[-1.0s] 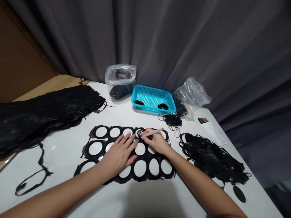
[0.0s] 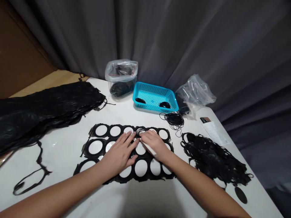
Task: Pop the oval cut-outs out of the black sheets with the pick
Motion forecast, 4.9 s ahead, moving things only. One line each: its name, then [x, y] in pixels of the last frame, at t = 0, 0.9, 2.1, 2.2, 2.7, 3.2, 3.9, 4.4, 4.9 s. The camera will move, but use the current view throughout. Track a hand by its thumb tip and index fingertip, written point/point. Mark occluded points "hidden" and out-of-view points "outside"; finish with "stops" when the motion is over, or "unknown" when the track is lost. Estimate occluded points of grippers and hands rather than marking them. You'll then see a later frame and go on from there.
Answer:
white pick tool: [149, 148] [141, 129] [154, 112] [157, 112] [155, 124] [140, 151] [139, 158] [160, 123] [143, 172]
bunch of flat black oval rings: [141, 131] [130, 131] [149, 110] [150, 110] [139, 129] [126, 151] [126, 151] [155, 116] [126, 172]
left hand: [136, 154]/[140, 140] [128, 156]/[128, 141] [127, 157]/[127, 141] [126, 157]/[127, 141] [124, 167]/[126, 151] [121, 176]/[127, 160] [120, 176]/[127, 160] [121, 176]/[126, 161] [120, 204]/[124, 186]
right hand: [141, 142]/[139, 143] [130, 135]/[132, 137] [149, 112]/[147, 115] [151, 111]/[150, 115] [143, 128]/[147, 132] [128, 156]/[129, 159] [127, 159]/[129, 164] [152, 122]/[152, 125] [129, 178]/[130, 183]

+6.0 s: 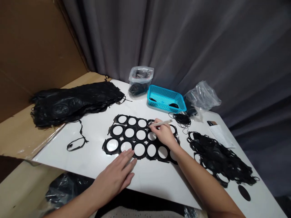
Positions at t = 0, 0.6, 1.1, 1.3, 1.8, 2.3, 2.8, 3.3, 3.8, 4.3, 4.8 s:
white pick tool: [161, 123] [140, 148] [137, 155] [150, 120] [126, 145] [124, 157] [136, 110] [127, 129] [124, 140] [140, 124] [140, 135]
bunch of flat black oval rings: [151, 124] [127, 149] [128, 143] [145, 116] [114, 146] [113, 147] [128, 112] [116, 130] [115, 128] [129, 126] [128, 132]
left hand: [131, 171]/[137, 161] [124, 174]/[129, 164] [124, 172]/[130, 164] [125, 174]/[130, 165] [111, 171]/[117, 162] [110, 171]/[117, 162] [112, 167]/[118, 161] [117, 156]/[121, 144] [118, 157]/[120, 145] [122, 151]/[125, 139] [123, 152]/[128, 139]
right hand: [151, 126]/[154, 129] [129, 154]/[131, 156] [134, 143]/[131, 145] [143, 120]/[143, 123] [116, 151]/[118, 153] [115, 157]/[115, 159] [128, 113]/[130, 115] [119, 134]/[122, 136] [119, 130]/[118, 131] [131, 129]/[134, 131] [130, 137]/[132, 139]

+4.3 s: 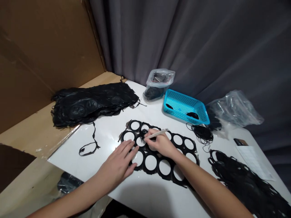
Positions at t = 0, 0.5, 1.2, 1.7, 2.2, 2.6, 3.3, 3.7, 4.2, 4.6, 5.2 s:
white pick tool: [156, 134] [155, 146] [175, 117] [170, 128] [168, 139] [168, 123] [156, 128] [150, 139] [163, 110] [143, 122] [141, 127]
bunch of flat black oval rings: [144, 134] [142, 141] [160, 122] [152, 139] [152, 140] [155, 123] [147, 125] [147, 124] [150, 115] [136, 122] [133, 123]
left hand: [134, 162]/[139, 149] [134, 163]/[141, 149] [135, 160]/[140, 148] [153, 141]/[157, 126] [149, 136]/[152, 126] [141, 141]/[143, 133] [139, 144]/[144, 134] [138, 144]/[143, 134] [137, 143]/[139, 133] [135, 141]/[136, 133] [134, 141]/[135, 135]
right hand: [146, 138]/[149, 141] [143, 147]/[146, 151] [162, 122]/[167, 125] [155, 138]/[163, 138] [163, 147]/[163, 145] [154, 126]/[160, 129] [146, 130]/[148, 133] [148, 129]/[146, 132] [149, 113]/[153, 115] [134, 128]/[137, 129] [133, 129]/[136, 132]

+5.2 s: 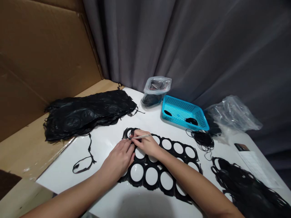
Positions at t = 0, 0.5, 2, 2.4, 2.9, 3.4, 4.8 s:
white pick tool: [141, 137] [138, 143] [196, 146] [203, 100] [172, 100] [170, 98] [241, 163]
bunch of flat black oval rings: [132, 133] [133, 133] [177, 149] [190, 106] [168, 109] stops
left hand: [134, 152]/[135, 145] [133, 151]/[135, 145] [172, 147]/[172, 134] [141, 126]/[143, 124] [135, 120]/[136, 119] [135, 121]/[136, 121] [180, 104]/[178, 101]
right hand: [133, 139]/[136, 143] [131, 142]/[133, 145] [185, 157]/[187, 153] [184, 108]/[190, 108] [166, 109]/[166, 110] [166, 107]/[166, 107] [217, 152]/[216, 157]

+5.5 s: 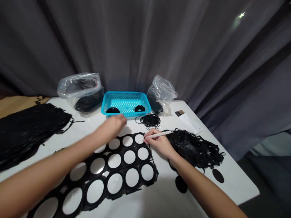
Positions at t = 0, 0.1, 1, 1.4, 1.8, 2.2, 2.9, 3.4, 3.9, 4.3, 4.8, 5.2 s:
white pick tool: [159, 134] [153, 136] [151, 138] [150, 143] [166, 124] [160, 151] [156, 163] [174, 142] [167, 175] [163, 187] [172, 153] [151, 180]
bunch of thin black rubber loops: hidden hidden hidden [138, 140] [160, 120] [145, 154] [143, 156] [158, 144] [149, 175] [149, 176] [155, 154] [132, 183]
left hand: [124, 124]/[125, 127] [134, 151]/[135, 143] [135, 159]/[138, 147] [135, 159]/[138, 147] [134, 157]/[137, 146] [140, 179]/[144, 163] [138, 178]/[144, 163] [138, 188]/[146, 175] [140, 201]/[149, 184] [139, 201]/[149, 185] [136, 208]/[144, 188] [125, 215]/[133, 194]
right hand: [145, 137]/[148, 138] [142, 140]/[145, 141] [140, 143]/[144, 145] [141, 144]/[142, 147] [163, 122]/[160, 122] [147, 158]/[148, 161] [145, 163]/[145, 167] [161, 145]/[163, 148] [152, 181]/[154, 184] [151, 186]/[150, 191] [158, 153]/[158, 156] [138, 187]/[138, 193]

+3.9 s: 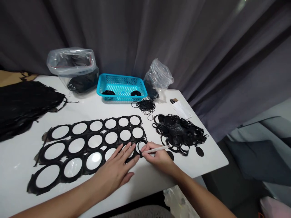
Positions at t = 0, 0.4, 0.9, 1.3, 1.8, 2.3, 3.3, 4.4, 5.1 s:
white pick tool: [157, 149] [152, 158] [162, 131] [143, 152] [141, 160] [156, 126] [156, 97] [135, 140] [132, 119]
bunch of thin black rubber loops: [141, 148] [141, 149] [147, 131] [126, 154] [125, 158] [145, 127] [146, 103] [141, 105] [141, 105]
left hand: [132, 169]/[141, 156] [131, 169]/[141, 157] [128, 174]/[136, 159] [119, 180]/[126, 164] [118, 179]/[127, 164] [117, 180]/[126, 166] [120, 164]/[124, 149] [119, 162]/[125, 146] [123, 153]/[124, 138]
right hand: [143, 153]/[145, 156] [142, 157]/[141, 161] [150, 131]/[150, 134] [131, 158]/[131, 162] [129, 161]/[131, 167] [150, 125]/[149, 128] [148, 100]/[152, 100] [125, 144]/[126, 147] [124, 125]/[125, 127]

